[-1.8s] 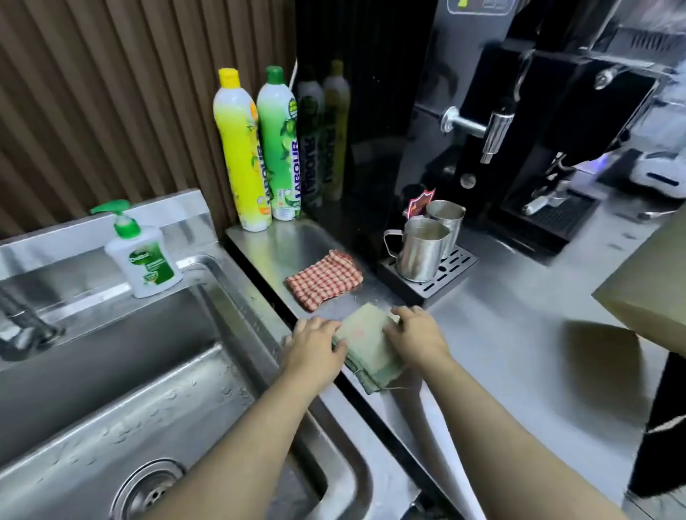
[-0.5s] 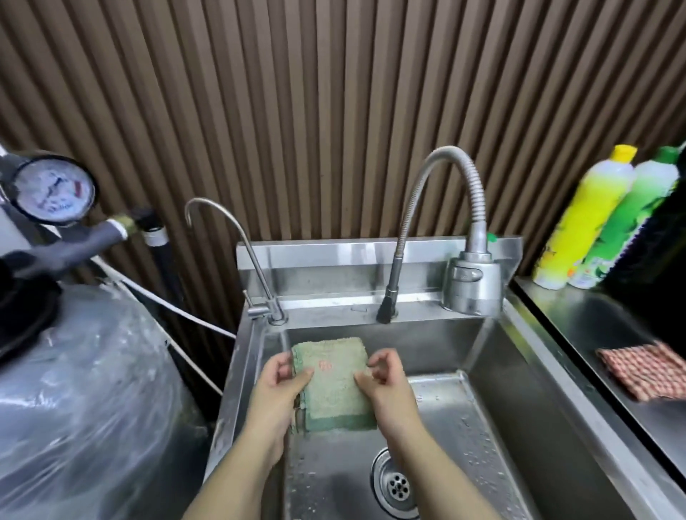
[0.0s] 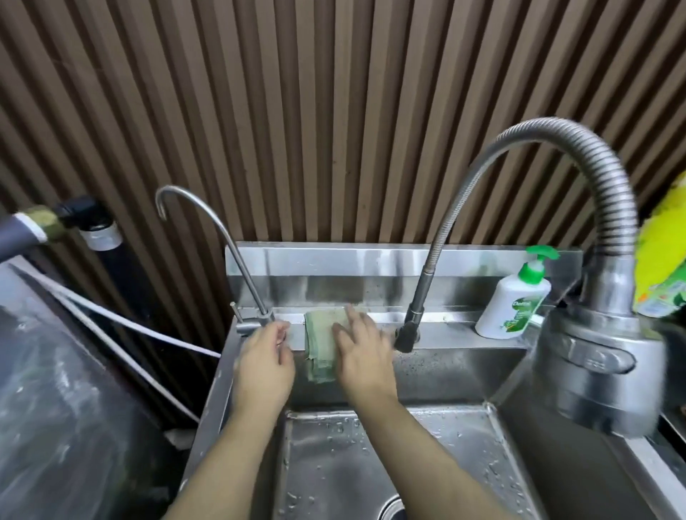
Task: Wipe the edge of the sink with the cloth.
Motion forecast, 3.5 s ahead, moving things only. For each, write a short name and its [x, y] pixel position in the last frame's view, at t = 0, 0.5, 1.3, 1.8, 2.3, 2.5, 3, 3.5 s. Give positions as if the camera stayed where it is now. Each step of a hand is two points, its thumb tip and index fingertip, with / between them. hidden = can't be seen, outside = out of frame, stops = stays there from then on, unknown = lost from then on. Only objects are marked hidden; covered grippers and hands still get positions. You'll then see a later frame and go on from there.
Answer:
folded green cloth: [324, 341] [355, 319] [364, 320] [352, 319] [348, 321] [318, 324] [361, 253] [258, 268]
left hand: [281, 343]/[287, 325] [255, 377]/[250, 344] [259, 383]/[256, 349] [260, 379]/[255, 349] [259, 383]/[251, 344] [259, 385]/[252, 344] [256, 386]/[253, 339] [258, 381]/[254, 341]
right hand: [342, 344]/[340, 313] [318, 340]/[336, 311] [344, 329]/[361, 308] [318, 336]/[333, 310] [296, 340]/[317, 309] [299, 352]/[315, 314] [323, 285]/[340, 246] [283, 296]/[258, 271]

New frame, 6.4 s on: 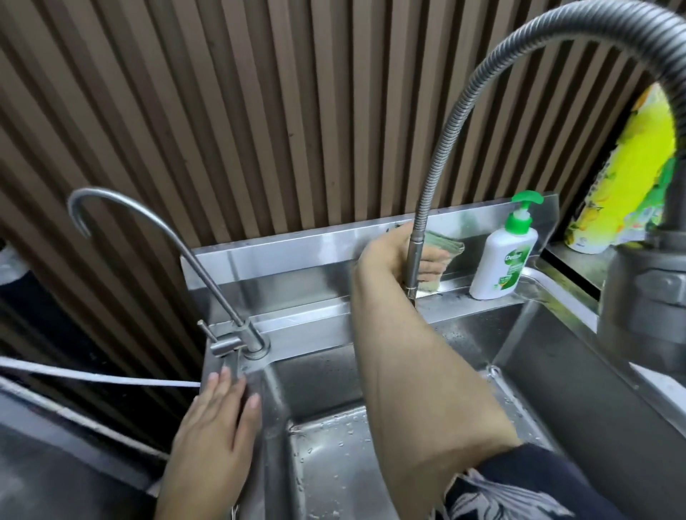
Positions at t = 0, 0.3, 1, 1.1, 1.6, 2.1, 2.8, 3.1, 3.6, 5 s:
folded green cloth: hidden [348, 272] [333, 324] [348, 317] [322, 324] [222, 462] [212, 402] [225, 481] [225, 434] outside
left hand: [257, 398]/[242, 375] [254, 401]/[240, 373] [249, 403]/[239, 365] [248, 403]/[237, 364] [243, 442]/[232, 389] outside outside outside outside outside

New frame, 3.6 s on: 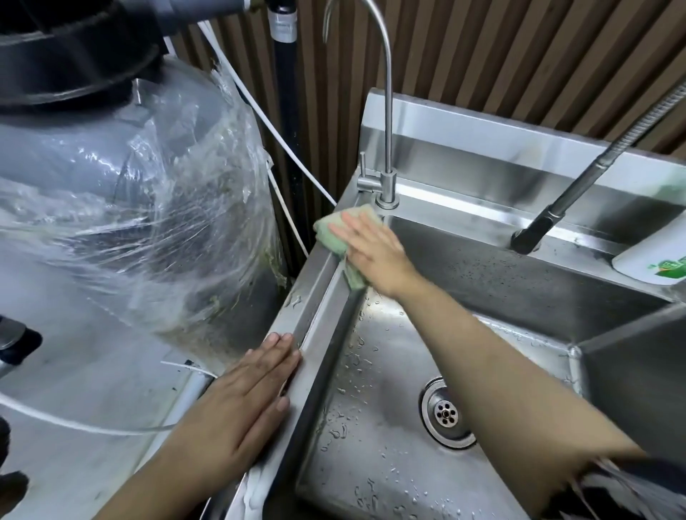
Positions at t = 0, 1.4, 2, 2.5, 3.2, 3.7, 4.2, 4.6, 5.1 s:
folded green cloth: [345, 238] [305, 312] [273, 369] [241, 445] outside outside outside outside outside
left hand: [288, 396]/[303, 348] [254, 493]/[272, 422] outside/[208, 503] outside outside/[209, 510] outside outside outside outside
right hand: [351, 245]/[330, 219] [323, 314]/[283, 291] [283, 381]/[258, 335] [249, 466]/[222, 413] outside outside outside outside outside

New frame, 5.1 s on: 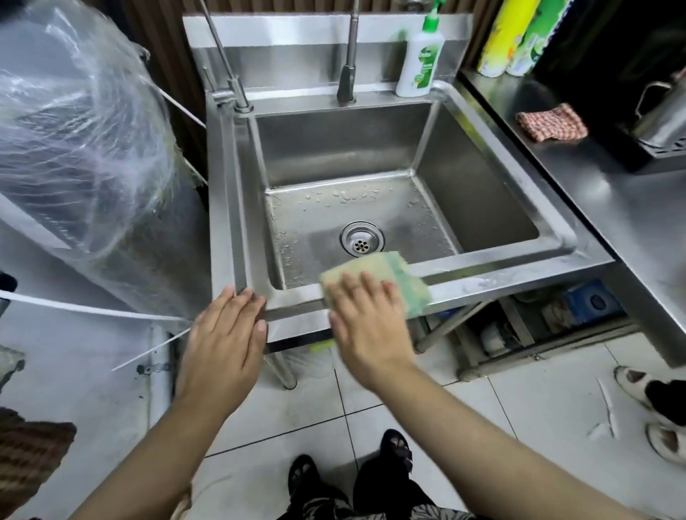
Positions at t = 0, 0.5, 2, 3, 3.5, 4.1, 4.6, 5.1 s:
folded green cloth: [375, 281] [482, 266] [564, 191] [538, 177] [505, 137] [475, 104] [462, 91] [457, 84]
left hand: [263, 318]/[259, 299] [380, 313]/[368, 292] [562, 269]/[540, 250] [533, 213]/[531, 198] [523, 207]/[530, 193] [501, 174]/[510, 158] [481, 148]/[487, 133] [438, 55]/[415, 33]
right hand: [337, 313]/[340, 294] [442, 278]/[438, 263] [545, 208]/[528, 188] [520, 182]/[501, 167] [489, 147]/[474, 132] [462, 110]/[448, 100] [452, 95]/[440, 84] [449, 89]/[444, 74]

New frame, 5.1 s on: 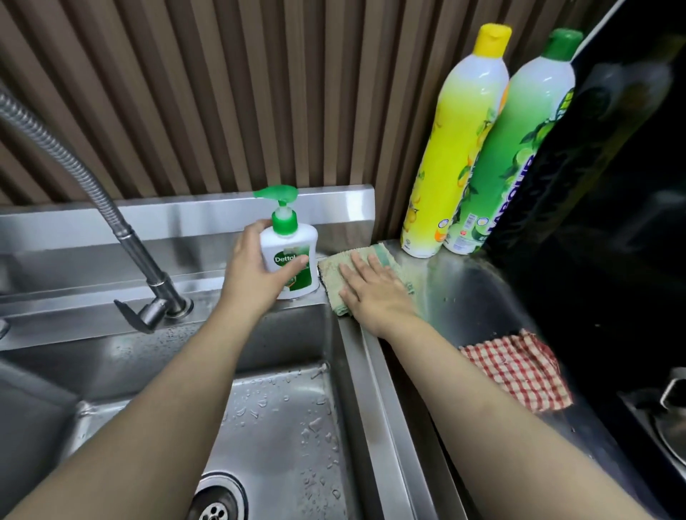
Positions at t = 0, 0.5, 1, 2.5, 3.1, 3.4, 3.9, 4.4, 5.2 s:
folded green cloth: [360, 274] [253, 283] [233, 289] [370, 305] [310, 229] [155, 233] [227, 280] [308, 293] [337, 268]
white Dettol soap pump bottle: [289, 257] [155, 340] [145, 373] [207, 387] [168, 390] [157, 414] [175, 400] [179, 394] [218, 382]
left hand: [305, 256]/[272, 222] [172, 348]/[120, 317] [157, 387]/[117, 354] [222, 398]/[187, 361] [193, 406]/[147, 371] [179, 424]/[142, 391] [183, 422]/[152, 379] [202, 409]/[164, 373] [237, 401]/[201, 359]
right hand: [344, 285]/[342, 257] [208, 305]/[224, 270] [201, 314]/[194, 287] [337, 311]/[344, 312] [294, 241]/[295, 203] [166, 258]/[115, 231] [238, 289]/[217, 269] [306, 288]/[298, 270] [347, 280]/[338, 253]

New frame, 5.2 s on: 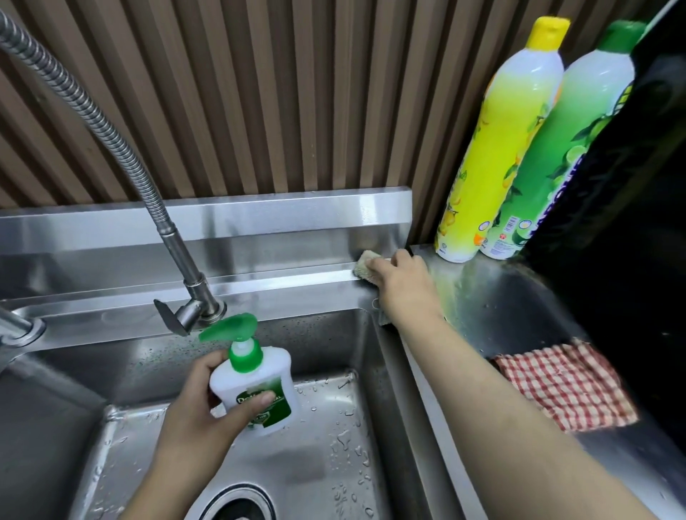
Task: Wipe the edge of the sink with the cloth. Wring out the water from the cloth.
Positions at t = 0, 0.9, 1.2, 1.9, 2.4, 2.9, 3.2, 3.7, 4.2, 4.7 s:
folded green cloth: [371, 272] [355, 233] [396, 227] [391, 314] [382, 498] outside outside outside outside outside
white Dettol soap pump bottle: [255, 388] [249, 374] [283, 283] [311, 261] stops
left hand: [277, 409]/[241, 362] [270, 389]/[238, 340] [304, 291]/[268, 255] [310, 272]/[277, 233] [337, 483]/[344, 436] outside outside outside outside outside
right hand: [382, 285]/[372, 257] [364, 257]/[339, 213] [407, 266]/[381, 205] [405, 352]/[391, 323] [387, 490]/[371, 462] outside outside outside outside/[198, 488] outside

